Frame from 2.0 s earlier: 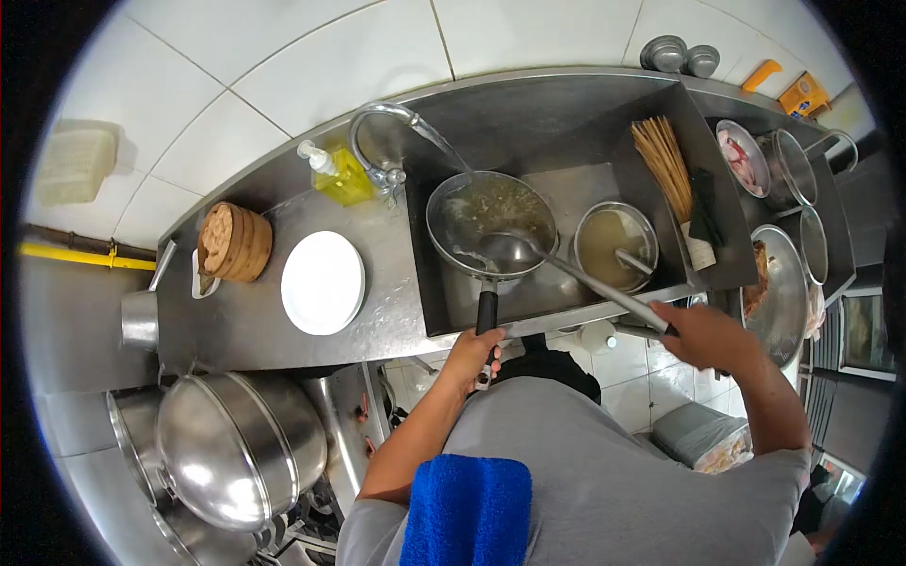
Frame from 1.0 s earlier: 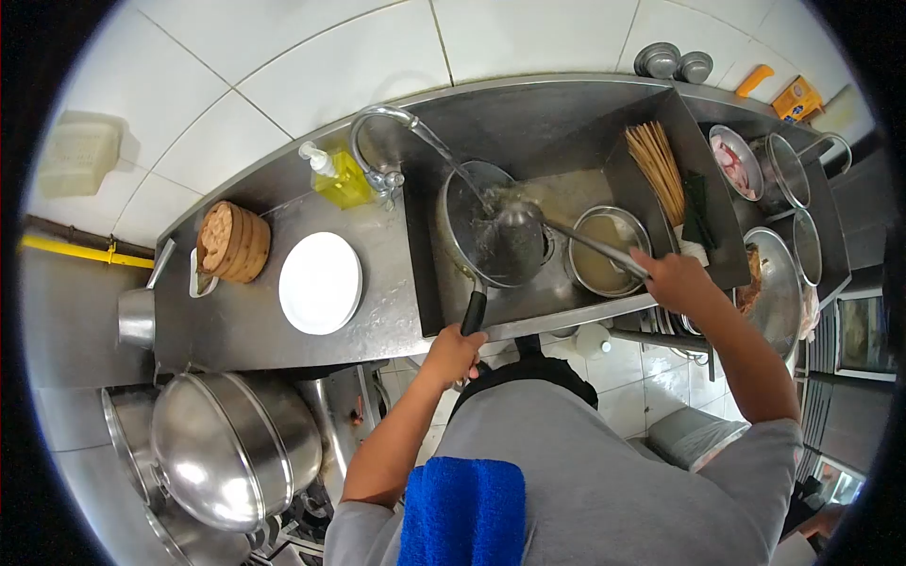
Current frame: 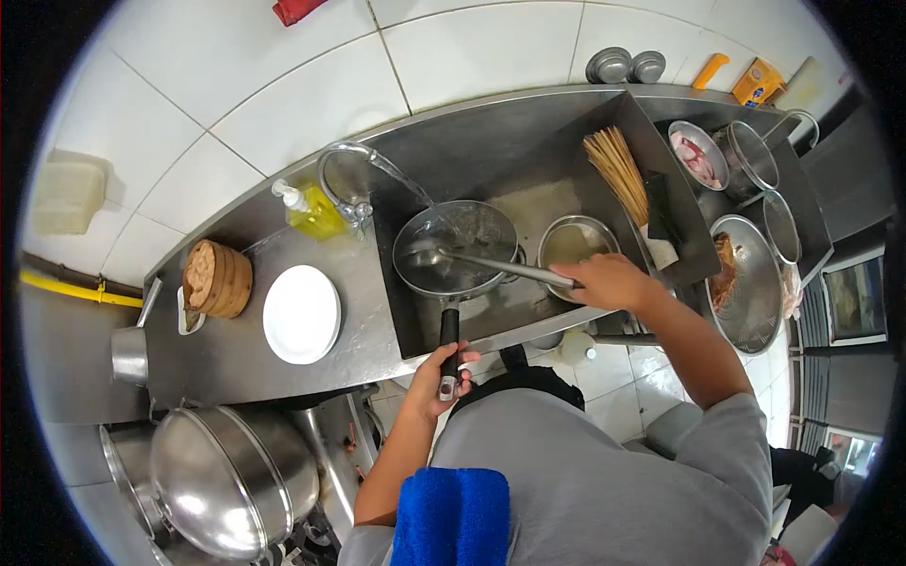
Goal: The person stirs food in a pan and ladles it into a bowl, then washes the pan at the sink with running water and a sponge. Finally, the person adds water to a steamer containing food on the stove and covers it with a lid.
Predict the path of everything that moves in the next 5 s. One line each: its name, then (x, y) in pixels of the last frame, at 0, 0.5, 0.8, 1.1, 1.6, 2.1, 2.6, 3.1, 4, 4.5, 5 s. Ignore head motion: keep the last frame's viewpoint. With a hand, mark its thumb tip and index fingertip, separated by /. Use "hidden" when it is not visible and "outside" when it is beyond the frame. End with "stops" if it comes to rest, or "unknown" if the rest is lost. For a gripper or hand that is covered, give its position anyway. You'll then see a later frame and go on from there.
long steel ladle: (503, 266) (577, 243) (558, 257) (516, 273) stops
green scouring pad: (660, 208) (660, 208) (660, 208) (660, 208) (610, 152) (453, 269) (437, 254) (452, 261) (475, 284) (455, 208) (497, 274)
left hand: (452, 345)/(464, 347) (446, 344)/(458, 351) (451, 346)/(459, 354) (451, 349)/(460, 353) (454, 348)/(462, 352) (465, 346)/(468, 354) (467, 344)/(473, 350) (470, 344)/(473, 351) (491, 348)/(488, 358) (497, 349)/(494, 359) (489, 348)/(488, 358)
right hand: (578, 293)/(558, 267) (621, 321)/(626, 297) (591, 288)/(595, 302) (620, 233)/(633, 225) (616, 168)/(616, 160) (464, 288)/(459, 288) (462, 272)/(456, 268) (464, 269)/(451, 267) (486, 287)/(481, 286) (464, 229)/(459, 224) (506, 271)/(506, 270)

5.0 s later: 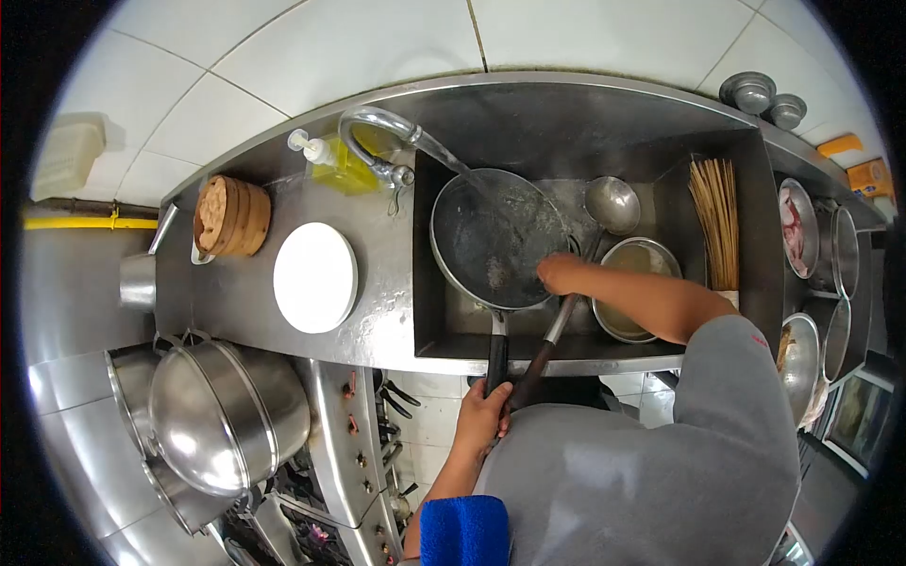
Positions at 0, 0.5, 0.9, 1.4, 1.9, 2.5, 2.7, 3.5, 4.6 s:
green scouring pad: (545, 280) (439, 223) (442, 232) (514, 285) (519, 190) (457, 238) (514, 286) (451, 261) (466, 273)
right hand: (556, 273)/(555, 270) (434, 233)/(430, 224) (436, 240)/(440, 238) (523, 285)/(522, 281) (523, 226)/(516, 214) (462, 255)/(456, 245) (519, 295)/(511, 295) (458, 268)/(453, 248) (475, 281)/(463, 265)

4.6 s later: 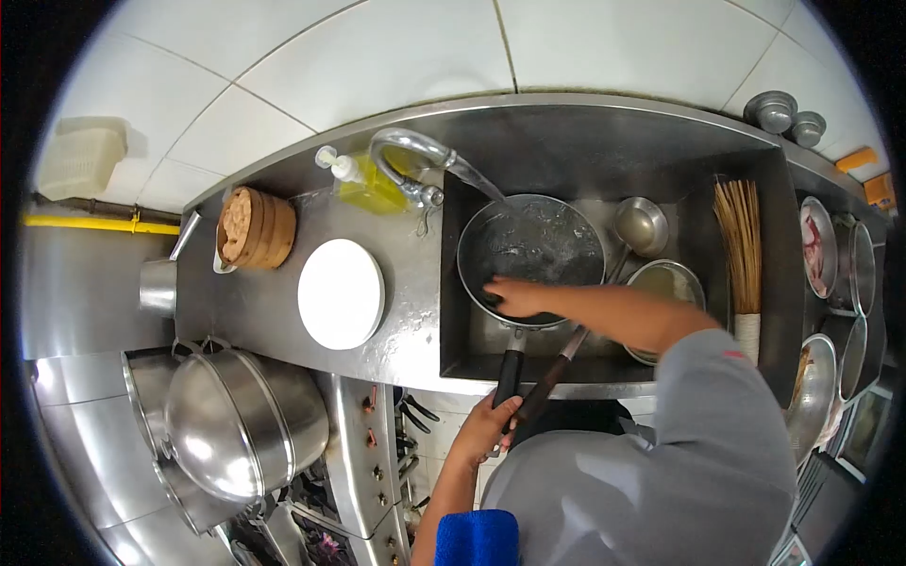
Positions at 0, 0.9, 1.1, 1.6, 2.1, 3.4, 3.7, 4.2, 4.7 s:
dark wok with stained underside and black handle: (531, 262) (540, 264) (553, 272) (535, 273) (556, 279) (520, 275) (523, 264) (523, 285) (548, 276)
green scouring pad: (493, 294) (598, 266) (627, 219) (592, 228) (562, 218) (482, 208) (492, 255) (547, 226) (648, 233)
left hand: (520, 399)/(516, 409) (517, 400)/(523, 402) (520, 389)/(538, 389) (519, 423)/(511, 414) (513, 418)/(497, 409) (481, 424)/(469, 416) (499, 421)/(492, 417) (517, 428)/(523, 414) (517, 419)/(501, 411)
right hand: (501, 302)/(489, 286) (588, 253)/(582, 256) (637, 195)/(616, 202) (602, 238)/(591, 221) (570, 205)/(570, 201) (506, 215)/(491, 210) (492, 307)/(476, 293) (555, 233)/(556, 226) (654, 240)/(651, 233)

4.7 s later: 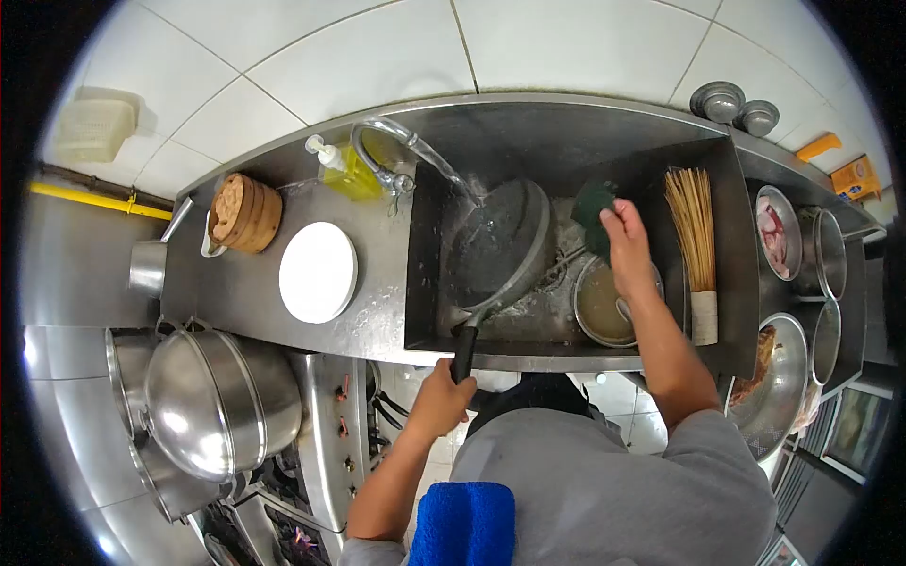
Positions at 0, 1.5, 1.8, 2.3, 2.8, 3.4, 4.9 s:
dark wok with stained underside and black handle: (501, 249) (491, 252) (497, 252) (493, 241) (487, 244) (482, 259) (388, 494)
long steel ladle: (563, 263) (563, 263) (563, 263) (563, 263) (563, 263) (536, 284) (516, 382)
green scouring pad: (595, 212) (467, 219) (500, 299) (722, 198) (702, 219) (706, 238) (706, 238)
left hand: (472, 380)/(459, 376) (466, 367)/(470, 385) (465, 375)/(457, 388) (458, 378)/(449, 384) (459, 382)/(449, 390) (425, 422)/(408, 418) outside
right hand: (598, 216)/(597, 212) (464, 241)/(461, 232) (501, 296)/(501, 296) (733, 224)/(738, 210) (701, 243)/(714, 228) (522, 324)/(524, 309) (535, 382)/(533, 378)

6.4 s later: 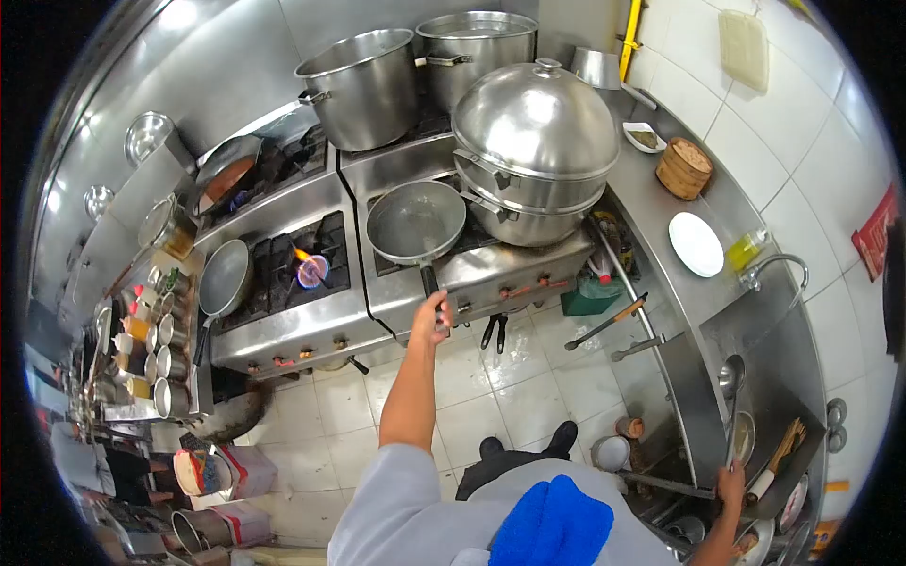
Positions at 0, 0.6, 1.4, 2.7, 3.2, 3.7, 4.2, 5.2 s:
long steel ladle: (733, 422) (732, 411) (757, 385) (740, 362) (741, 366) (737, 365) (724, 376) (655, 469)
green scouring pad: (787, 456) (790, 452) (794, 447) (721, 369) (819, 422) (804, 441) (788, 459) (788, 459)
left hand: (440, 291)/(441, 305) (515, 363)/(528, 376) (735, 395)/(733, 403) (707, 399)/(702, 401) (700, 387)/(705, 372) (692, 391)/(694, 380) (676, 406)/(681, 393) (575, 523)/(575, 513)
right hand: (725, 468)/(732, 457) (730, 427)/(724, 435) (792, 453)/(799, 453) (733, 364)/(730, 372) (819, 428)/(822, 423) (810, 406)/(810, 408) (759, 279)/(750, 279) (758, 462)/(736, 455)

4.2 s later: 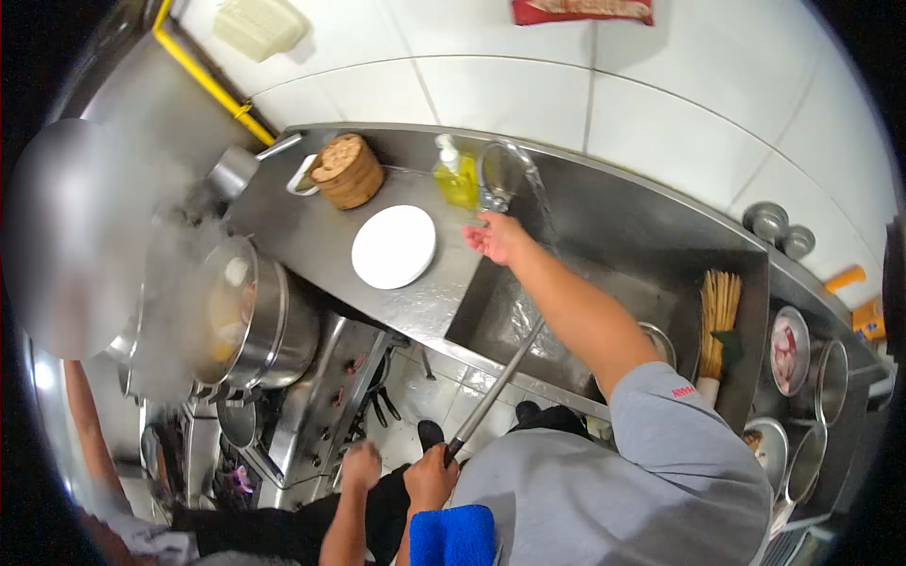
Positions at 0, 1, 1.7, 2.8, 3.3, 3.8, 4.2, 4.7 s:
long steel ladle: (507, 374) (491, 508) outside outside outside (236, 529) (223, 485) (213, 491)
left hand: (451, 460)/(443, 448) outside outside outside outside outside outside (245, 564)/outside
right hand: (480, 211)/(474, 218) outside/(450, 555) (533, 474)/(543, 471) outside outside (266, 555)/(267, 550) (250, 514)/(252, 510) (244, 527)/(244, 521)

